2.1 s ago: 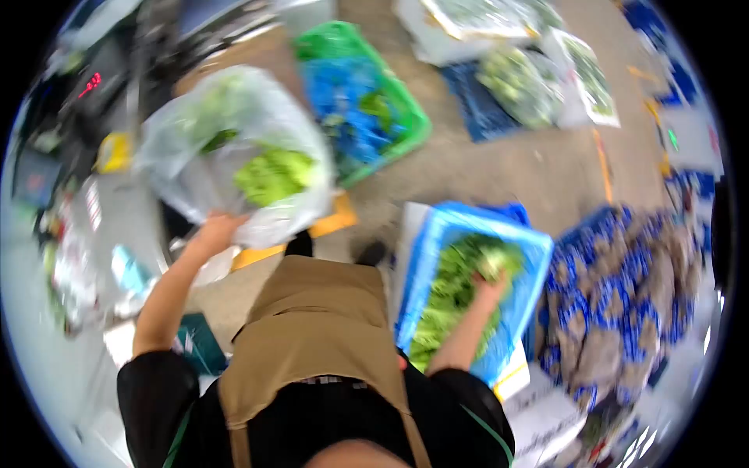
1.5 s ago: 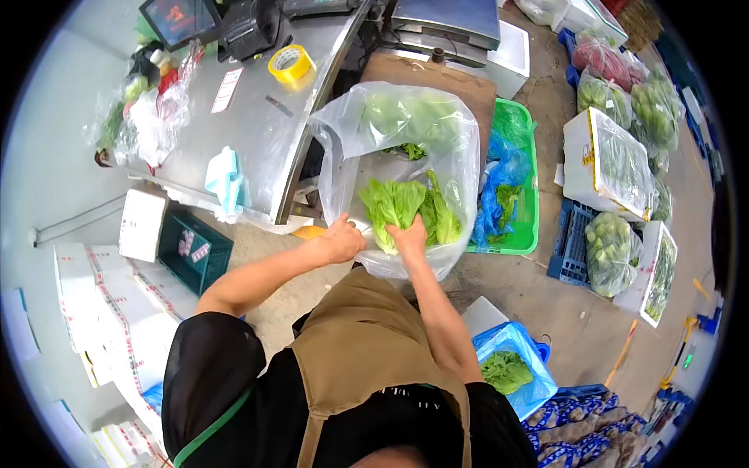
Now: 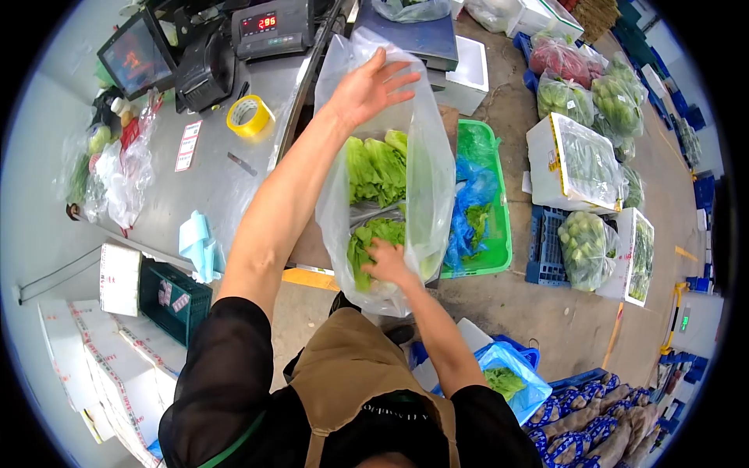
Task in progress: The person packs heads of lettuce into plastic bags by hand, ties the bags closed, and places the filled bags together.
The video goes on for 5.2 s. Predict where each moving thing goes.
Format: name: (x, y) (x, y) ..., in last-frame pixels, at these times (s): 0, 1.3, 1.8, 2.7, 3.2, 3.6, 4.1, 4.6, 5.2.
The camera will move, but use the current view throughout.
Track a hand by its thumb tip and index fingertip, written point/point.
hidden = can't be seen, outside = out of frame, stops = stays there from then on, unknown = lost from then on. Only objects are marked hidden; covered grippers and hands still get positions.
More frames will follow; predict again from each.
large clear plastic bag: (386, 181) (426, 249) (430, 262) (435, 267) (403, 225) (398, 216) (412, 213) (408, 204) (393, 212)
head of green lettuce: hidden (457, 443) (445, 445) (461, 453) (529, 390) (389, 257) (408, 231) (408, 239) (393, 231)
left hand: (380, 50)/(401, 56) (449, 259)/(447, 263) (446, 252)/(443, 252) (444, 257)/(439, 262) (456, 192)/(435, 221) (452, 215)/(475, 186) (503, 208)/(511, 211) (497, 213)/(499, 215) (394, 187)/(409, 179)
right hand: (364, 262)/(370, 247) (468, 425)/(465, 434) (455, 427)/(449, 442) (469, 454)/(459, 456) (521, 416)/(526, 390) (404, 288)/(400, 250) (435, 242)/(454, 201) (439, 239)/(453, 212) (434, 237)/(455, 213)

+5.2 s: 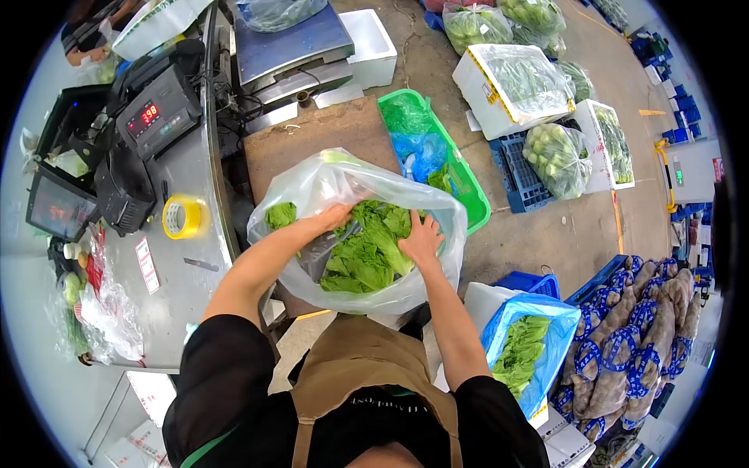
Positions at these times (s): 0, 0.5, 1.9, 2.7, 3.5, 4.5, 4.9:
large clear plastic bag: (357, 230) (345, 223) (339, 218) stops
bunch of green lettuce heads: hidden hidden (495, 379) (495, 379) (495, 379) (511, 388) (509, 381)
left hand: (346, 211)/(356, 196) (330, 183)/(334, 180) (482, 381)/(493, 368) (482, 372)/(489, 365) (487, 378)/(498, 355) (514, 385)/(528, 372) (519, 371)/(531, 362)
right hand: (405, 242)/(415, 209) (396, 231)/(413, 204) (529, 392)/(530, 389) (520, 388)/(521, 388) (579, 357)/(579, 352) (509, 399)/(509, 403) (505, 395)/(519, 393)

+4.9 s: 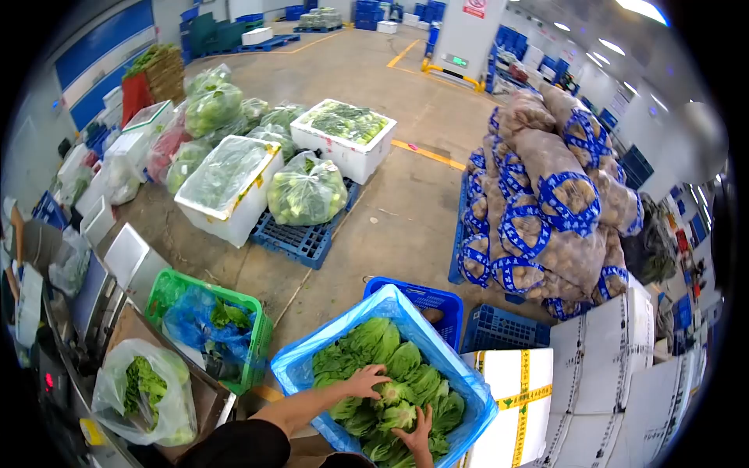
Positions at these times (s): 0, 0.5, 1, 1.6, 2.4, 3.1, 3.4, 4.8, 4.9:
large clear plastic bag: (145, 393) (145, 393) (145, 393) (145, 393) (135, 383) (130, 388) (132, 388) stops
bunch of green lettuce heads: (393, 409) (346, 403) (140, 403) (150, 381) (132, 376) (126, 386) stops
left hand: (380, 398)/(389, 377) (336, 391)/(335, 360) (112, 409)/(122, 404) (128, 378)/(130, 385) (101, 347)/(92, 337) (86, 344)/(85, 335) (99, 369)/(88, 356) (355, 385)/(365, 360) (360, 380)/(372, 355)
right hand: (394, 427)/(422, 407) (369, 364)/(356, 353) (112, 376)/(123, 375) (132, 370)/(126, 349) (134, 393)/(126, 369) (136, 393)/(131, 374) (146, 411)/(139, 403) (378, 396)/(393, 395) (381, 402)/(400, 389)

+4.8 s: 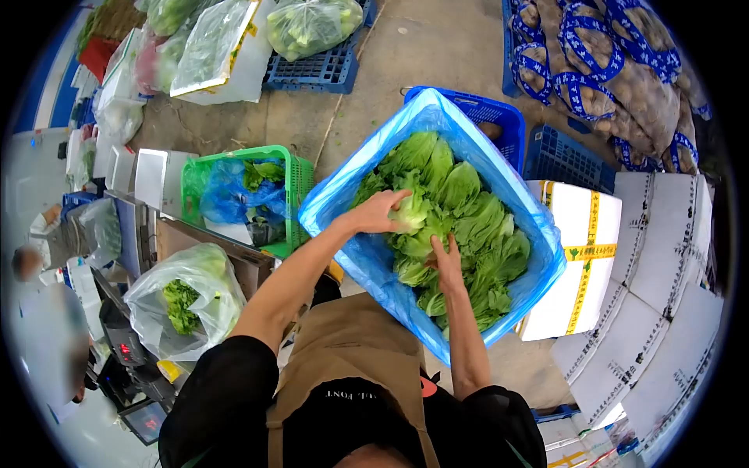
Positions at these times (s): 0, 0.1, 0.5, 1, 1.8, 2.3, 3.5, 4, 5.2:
large clear plastic bag: (185, 302) (185, 302) (185, 302) (185, 302) (185, 302) (185, 302) (168, 310) (180, 303) (180, 303)
pair of green lettuce heads: (415, 228) (424, 224) (446, 231) (243, 252) (211, 301) (189, 314) (180, 308) stops
left hand: (398, 229)/(409, 193) (404, 222)/(417, 185) (430, 226)/(436, 180) (143, 287)/(150, 261) (198, 314)/(201, 331) (161, 336)/(161, 335) (113, 337)/(110, 327) (179, 291)/(182, 284) (448, 307)/(446, 285)
right hand: (430, 241)/(448, 236) (433, 249)/(457, 228) (446, 246)/(462, 226) (168, 280)/(170, 235) (186, 330)/(169, 309) (153, 333)/(151, 315) (163, 286)/(156, 280) (268, 290)/(261, 281) (461, 321)/(498, 316)

